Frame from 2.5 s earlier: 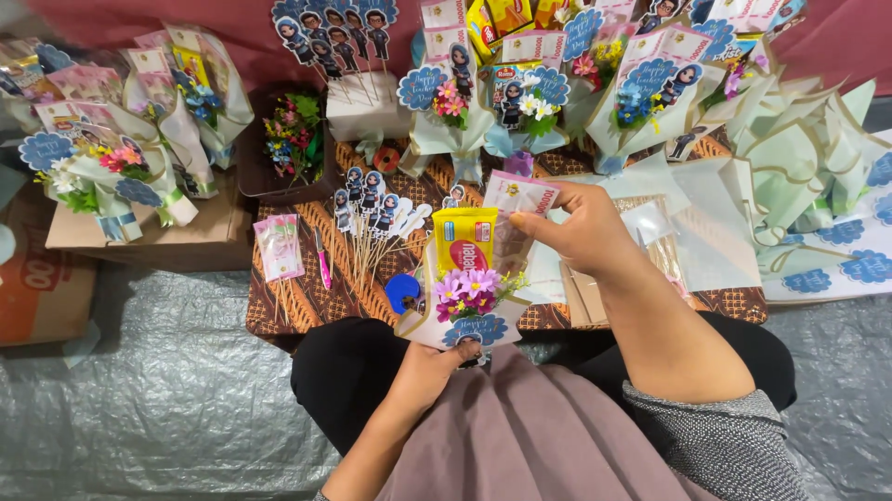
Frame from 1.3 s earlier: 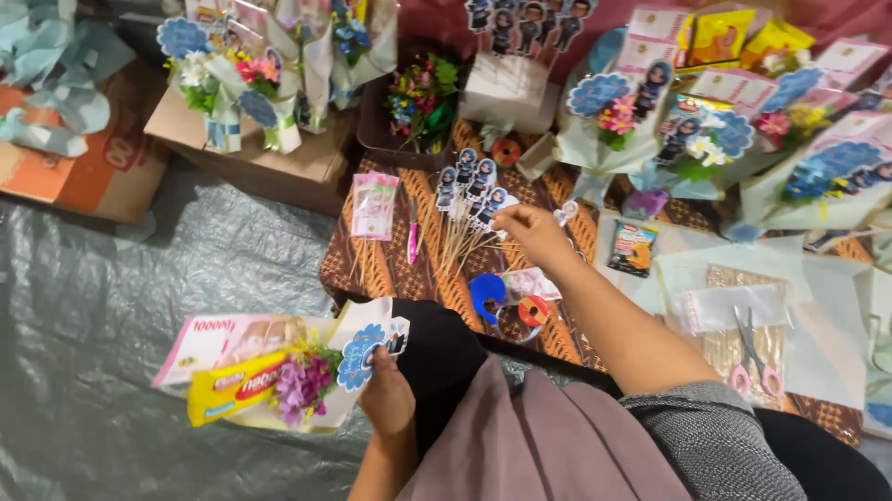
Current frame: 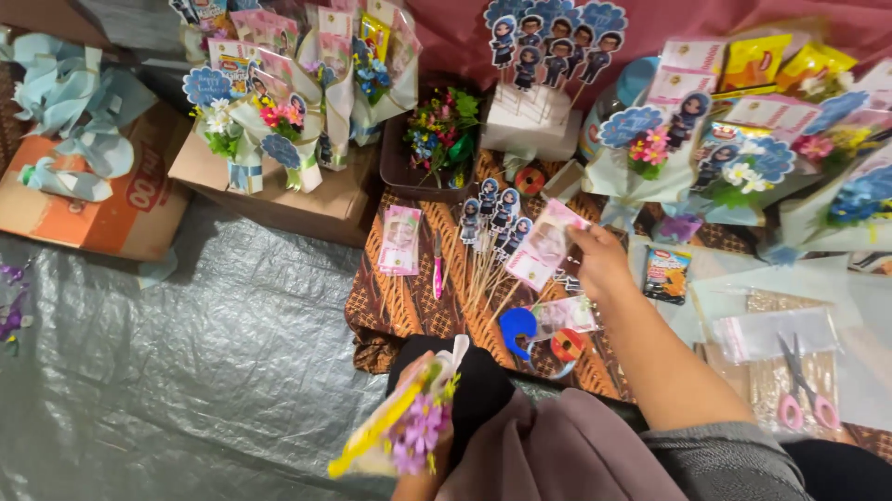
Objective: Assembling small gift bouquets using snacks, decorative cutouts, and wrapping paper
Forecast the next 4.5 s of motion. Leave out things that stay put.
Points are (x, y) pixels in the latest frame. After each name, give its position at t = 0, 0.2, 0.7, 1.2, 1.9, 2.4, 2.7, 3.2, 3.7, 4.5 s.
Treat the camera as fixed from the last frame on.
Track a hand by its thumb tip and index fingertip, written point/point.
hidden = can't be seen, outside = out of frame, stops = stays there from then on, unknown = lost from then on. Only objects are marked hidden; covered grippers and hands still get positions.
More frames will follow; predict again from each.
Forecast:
bouquet with purple flowers and yellow wafer pack: (411, 420) (457, 325) (593, 352) (653, 349) (723, 454) (713, 469) (709, 469) (701, 475) (709, 487) (705, 482)
pink play banknote on a skewer: (546, 244) (631, 269) (705, 355) outside outside outside outside outside outside outside
left hand: (464, 285)/(407, 236) (491, 349)/(457, 314) (576, 383)/(560, 342) (627, 385)/(616, 343) (672, 452)/(675, 399) (661, 442)/(669, 397) (660, 429)/(670, 393) (657, 421)/(667, 392) (666, 434)/(676, 398) (667, 438)/(676, 401)
right hand: (570, 225)/(573, 228) (660, 255)/(649, 256) (716, 340)/(706, 329) outside outside outside outside outside outside outside

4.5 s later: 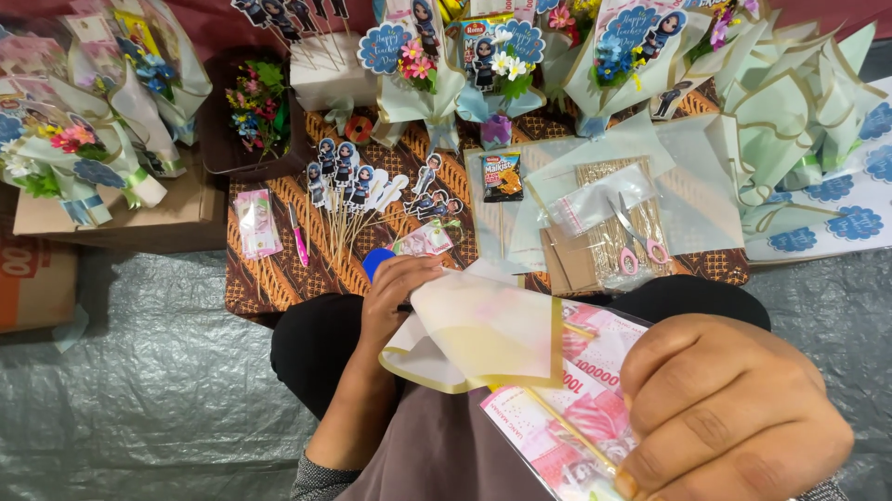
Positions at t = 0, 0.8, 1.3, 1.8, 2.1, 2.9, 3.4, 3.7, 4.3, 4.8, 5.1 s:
bouquet with purple flowers and yellow wafer pack: (481, 334) (486, 339) (484, 336) (470, 327) (486, 278) (482, 260) stops
pink play banknote on a skewer: (571, 438) (551, 436) (557, 433) (570, 385) (540, 205) (484, 178) (479, 188) (470, 181) stops
left hand: (450, 309)/(441, 275) (446, 290)/(449, 274) (452, 312)/(447, 277) (453, 318)/(451, 275) (464, 325)/(467, 293) (478, 341)/(464, 303) (478, 336)/(464, 299) (476, 334)/(467, 297) (476, 330)/(468, 297) (484, 337)/(465, 292) (483, 337)/(467, 297)
right hand: (680, 492)/(660, 496) (655, 482)/(636, 482) (646, 467)/(610, 468) (586, 372)/(571, 364) (540, 215)/(535, 196) (497, 181)/(501, 187) (496, 189)/(490, 194) (484, 167)/(482, 162) (475, 174)/(478, 174) (473, 175)/(465, 173) (469, 174)/(465, 174)

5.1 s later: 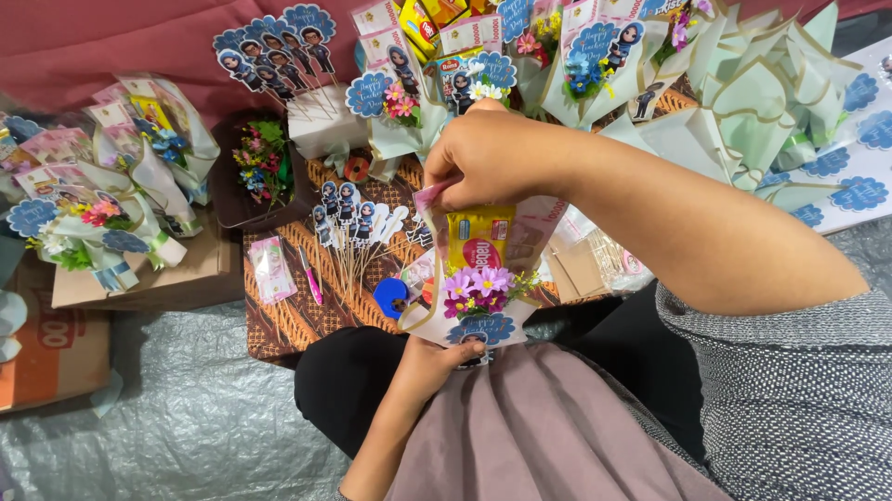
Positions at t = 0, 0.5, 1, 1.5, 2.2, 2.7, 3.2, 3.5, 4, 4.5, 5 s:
bouquet with purple flowers and yellow wafer pack: (477, 277) (450, 262) (446, 257) (440, 258) (454, 261) (454, 259) (453, 262) (449, 260) (461, 267) (474, 273) (342, 247)
pink play banknote on a skewer: (438, 209) (404, 202) (402, 209) (405, 206) (428, 202) (425, 202) (425, 201) (418, 205) (434, 209) (345, 214) (278, 218)
left hand: (485, 355)/(466, 318) (475, 331)/(456, 305) (471, 320)/(465, 307) (463, 322)/(460, 310) (469, 326)/(461, 308) (469, 327)/(466, 315) (470, 328)/(466, 313) (467, 323)/(461, 307) (472, 332)/(466, 313) (485, 339)/(470, 316) (414, 293)/(394, 278)
right hand: (440, 201)/(437, 202) (485, 78)/(467, 69) (462, 181)/(454, 165) (452, 199)/(443, 157) (454, 226)/(450, 211) (460, 226)/(441, 207) (457, 228)/(440, 212) (457, 193)/(461, 139) (444, 213)/(438, 178) (441, 251)/(415, 217) (491, 237)/(487, 235)

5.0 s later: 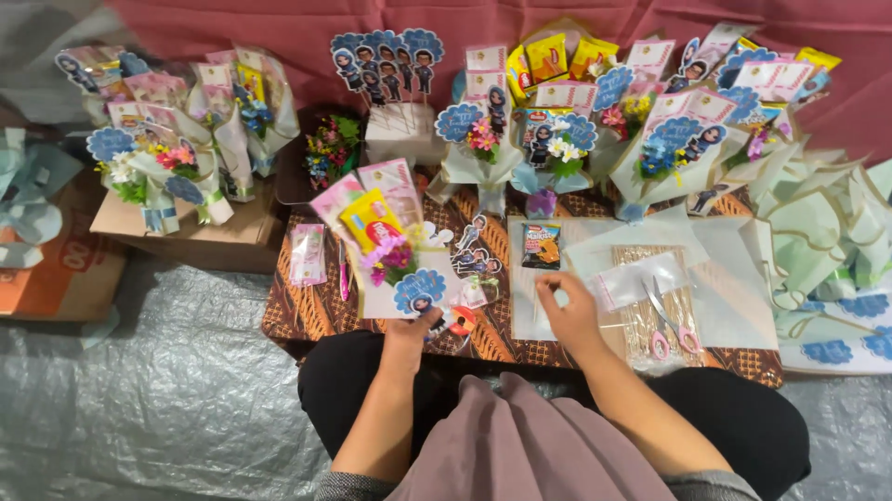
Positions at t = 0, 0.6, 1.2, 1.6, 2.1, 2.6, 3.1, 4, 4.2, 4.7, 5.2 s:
bouquet with purple flowers and yellow wafer pack: (389, 250) (451, 267) (489, 265) (490, 283) (498, 296) (502, 293) (505, 295) (508, 282) (508, 279) (508, 284) (511, 295)
pink play banknote on a skewer: (340, 206) (413, 213) (450, 205) (454, 219) (467, 231) (469, 227) (470, 230) (483, 221) (476, 221) (471, 227) (475, 236)
left hand: (443, 314)/(427, 294) (483, 338)/(473, 314) (455, 300)/(445, 289) (483, 254)/(469, 222) (497, 258)/(504, 244) (501, 257)/(504, 246) (507, 260)/(510, 253) (478, 229)/(477, 224) (474, 231)/(474, 237) (470, 241)/(471, 236) (479, 252)/(471, 248)
right hand: (538, 283)/(535, 280) (468, 350)/(480, 341) (504, 352)/(512, 343) (517, 354)/(527, 351) (508, 362)/(519, 359) (511, 361)/(521, 357) (509, 365)/(518, 357) (518, 360)/(518, 350) stops

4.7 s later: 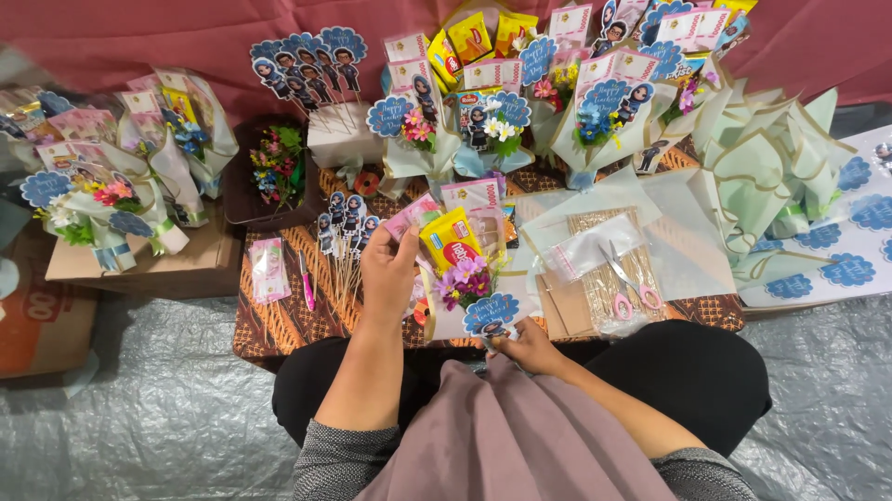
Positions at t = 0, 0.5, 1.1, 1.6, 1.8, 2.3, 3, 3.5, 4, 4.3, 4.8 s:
bouquet with purple flowers and yellow wafer pack: (463, 270) (468, 280) (469, 279) (470, 280) (469, 279) (462, 279) (456, 290) (456, 289) (454, 291) (455, 286) (457, 274)
pink play banknote on a skewer: (413, 220) (416, 228) (417, 229) (416, 232) (415, 232) (411, 230) (407, 280) (407, 283) (405, 284) (408, 284) (409, 240)
left hand: (413, 234)/(414, 229) (422, 244)/(415, 241) (423, 244)/(417, 234) (421, 246)/(415, 236) (422, 248)/(415, 236) (412, 238)/(406, 213) (445, 228)/(442, 215) (453, 230)/(451, 216) (454, 232)/(453, 219) (455, 227)/(454, 206) (425, 213)/(426, 199)

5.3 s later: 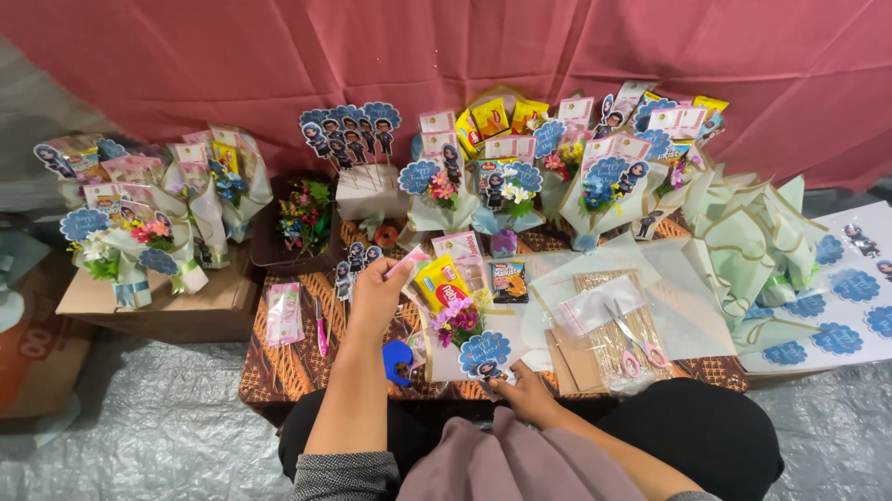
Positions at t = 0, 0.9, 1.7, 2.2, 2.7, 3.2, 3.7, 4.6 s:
bouquet with purple flowers and yellow wafer pack: (456, 309) (420, 274) (506, 282) (563, 248) (521, 212) (539, 221) (558, 188) (567, 188)
pink play banknote on a skewer: (413, 267) (385, 230) (486, 230) (551, 188) (482, 167) (513, 187) (544, 144) (556, 146)
bouquet with blue flowers and pink banknotes: (602, 188) (602, 188) (602, 188) (602, 188) (611, 193) (595, 194) (626, 189) (632, 194)
left hand: (405, 268)/(408, 273) (409, 323)/(403, 324) (483, 343)/(478, 346) (563, 339)/(541, 310) (550, 274)/(536, 262) (554, 269)/(545, 258) (557, 254)/(542, 246) (552, 327)/(542, 304)
right hand: (494, 385)/(492, 367) (439, 348)/(446, 336) (498, 362)/(505, 351) (544, 330)/(553, 323) (583, 259)/(619, 235) (575, 240)/(594, 237) (594, 239)/(620, 237) (597, 246)/(623, 248)

